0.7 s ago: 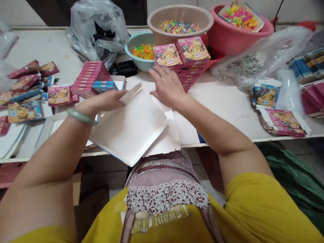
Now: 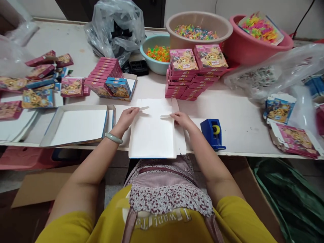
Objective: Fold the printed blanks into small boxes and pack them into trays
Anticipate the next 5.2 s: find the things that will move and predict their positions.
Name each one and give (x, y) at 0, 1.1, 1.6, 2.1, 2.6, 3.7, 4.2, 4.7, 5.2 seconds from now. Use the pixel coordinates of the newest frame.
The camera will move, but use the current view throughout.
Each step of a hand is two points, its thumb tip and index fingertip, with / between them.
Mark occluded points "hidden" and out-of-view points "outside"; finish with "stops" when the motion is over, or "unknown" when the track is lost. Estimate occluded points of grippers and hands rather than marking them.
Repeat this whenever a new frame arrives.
white cardboard tray with blue printed sides: (152, 132) (160, 139) (161, 138) (161, 139) (160, 138) (67, 124) stops
left hand: (140, 108)/(140, 112) (147, 114)/(147, 116) (147, 118)/(147, 118) (149, 120)/(149, 119) (147, 118)/(150, 117) unknown
right hand: (169, 114)/(170, 117) (169, 118)/(167, 116) (169, 118)/(167, 116) (169, 117)/(167, 116) (169, 118)/(166, 118) (175, 118)/(177, 118) (166, 121)/(165, 119) (164, 117)/(169, 108) (170, 110)/(170, 112)

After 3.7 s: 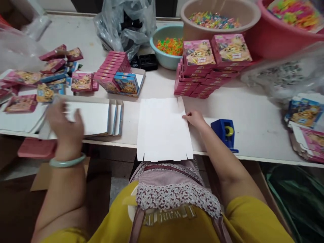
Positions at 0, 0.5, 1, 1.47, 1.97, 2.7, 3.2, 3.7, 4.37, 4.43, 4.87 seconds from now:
white cardboard tray with blue printed sides: (163, 130) (165, 133) (164, 134) (162, 136) (165, 135) (167, 140) (165, 140) (166, 126) (146, 112) (152, 113) (161, 126)
right hand: (183, 116)/(186, 117) (174, 119)/(173, 117) (173, 115)/(178, 105) (179, 108)/(179, 110) (178, 104)/(183, 104) (175, 114)/(172, 113) (174, 112)/(171, 112) (179, 107)/(176, 107) (168, 107)/(171, 96) (169, 107)/(172, 97) (175, 110)/(171, 109)

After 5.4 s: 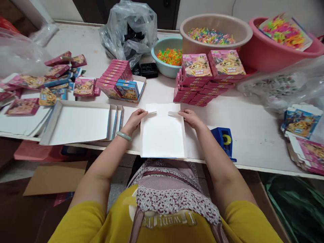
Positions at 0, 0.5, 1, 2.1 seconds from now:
white cardboard tray with blue printed sides: (163, 134) (167, 133) (167, 134) (163, 124)
left hand: (148, 112)/(144, 113) (154, 110)/(149, 114) (152, 116)/(154, 115) (147, 114)/(150, 110)
right hand: (176, 112)/(179, 111) (180, 106)/(181, 112) (179, 117)/(177, 116) (176, 118)/(176, 105)

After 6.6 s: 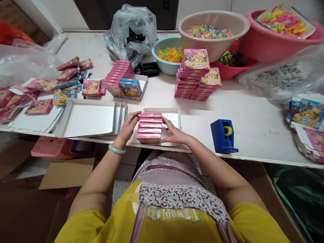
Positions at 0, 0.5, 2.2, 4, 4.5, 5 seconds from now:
bunch of small pink boxes: (150, 127) (149, 135) stops
bunch of small pink boxes: (196, 63) (196, 63) (183, 55) (159, 85) (162, 89) (159, 90)
left hand: (137, 118)/(141, 113) (140, 120)/(144, 118) (175, 53)/(180, 60) (160, 103)/(157, 82) (161, 100)/(154, 82) (158, 105)/(149, 82)
right hand: (160, 144)/(160, 115) (163, 146)/(162, 116) (183, 50)/(184, 56) (152, 81)/(157, 66) (152, 77)/(161, 73) (157, 83)/(163, 70)

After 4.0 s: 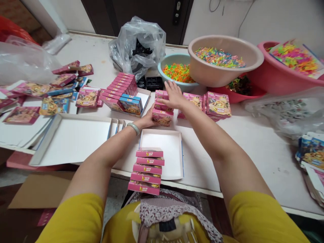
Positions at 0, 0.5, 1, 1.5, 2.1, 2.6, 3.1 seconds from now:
bunch of small pink boxes: (163, 108) (166, 110) (163, 113) (163, 113) (163, 116) (162, 113) (160, 113)
left hand: (163, 126)/(161, 102) (164, 122)/(157, 99) (160, 127)/(152, 100) (160, 122)/(154, 98) (157, 127)/(149, 97) (161, 127)/(149, 99) (162, 127)/(153, 99)
right hand: (156, 102)/(163, 85) (157, 95)/(165, 90) (161, 107)/(169, 92) (171, 96)/(173, 92) (173, 95)/(166, 99) (176, 105)/(169, 99) (154, 118)/(154, 98)

